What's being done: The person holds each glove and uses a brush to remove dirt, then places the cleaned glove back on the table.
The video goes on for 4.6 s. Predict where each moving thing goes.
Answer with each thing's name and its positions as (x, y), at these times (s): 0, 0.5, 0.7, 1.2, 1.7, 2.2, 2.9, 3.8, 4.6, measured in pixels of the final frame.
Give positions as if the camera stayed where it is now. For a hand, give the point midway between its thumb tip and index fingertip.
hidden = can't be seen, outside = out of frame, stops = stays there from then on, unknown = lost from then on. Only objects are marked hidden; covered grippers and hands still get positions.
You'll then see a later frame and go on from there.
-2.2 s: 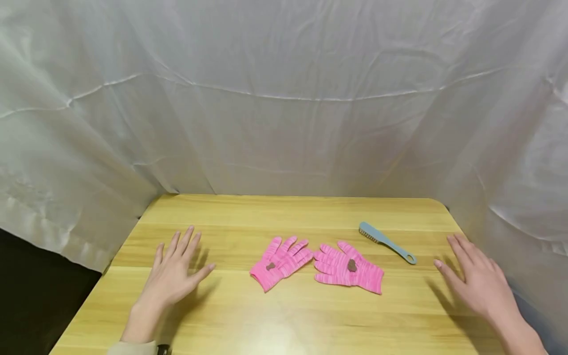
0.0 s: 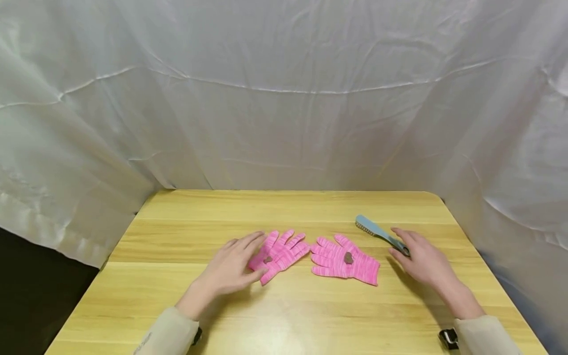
pink knit glove: (277, 256) (277, 256) (277, 256) (278, 257) (280, 258) (280, 259) (277, 259) (275, 261) (272, 244)
blue-gray cleaning brush: (382, 234) (382, 234) (382, 235) (382, 233) (383, 234) (384, 235) (384, 235) (392, 233) (383, 216)
left hand: (268, 252) (271, 253) (272, 252) (273, 255) (273, 257) (273, 260) (271, 264) (270, 264) (268, 242)
right hand: (392, 239) (387, 240) (385, 239) (387, 236) (387, 238) (387, 238) (389, 237) (395, 231) (387, 218)

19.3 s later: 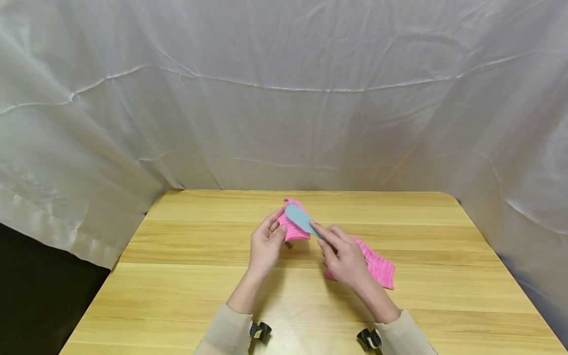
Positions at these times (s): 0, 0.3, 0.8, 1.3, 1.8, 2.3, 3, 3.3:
blue-gray cleaning brush: (311, 228) (313, 228) (315, 227) (316, 226) (316, 225) (317, 224) (322, 222) (336, 217)
right hand: (316, 231) (318, 231) (319, 230) (320, 229) (320, 229) (322, 228) (329, 226) (340, 220)

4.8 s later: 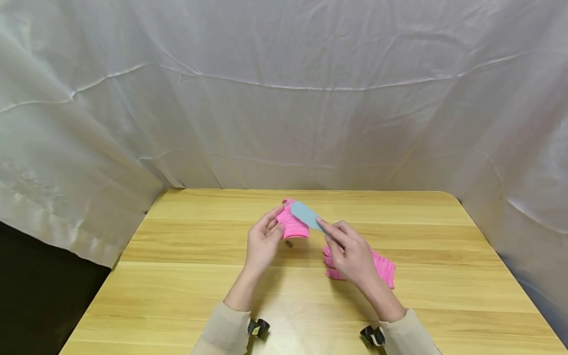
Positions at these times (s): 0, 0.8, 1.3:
blue-gray cleaning brush: (319, 225) (322, 223) (335, 215)
right hand: (324, 229) (328, 227) (340, 220)

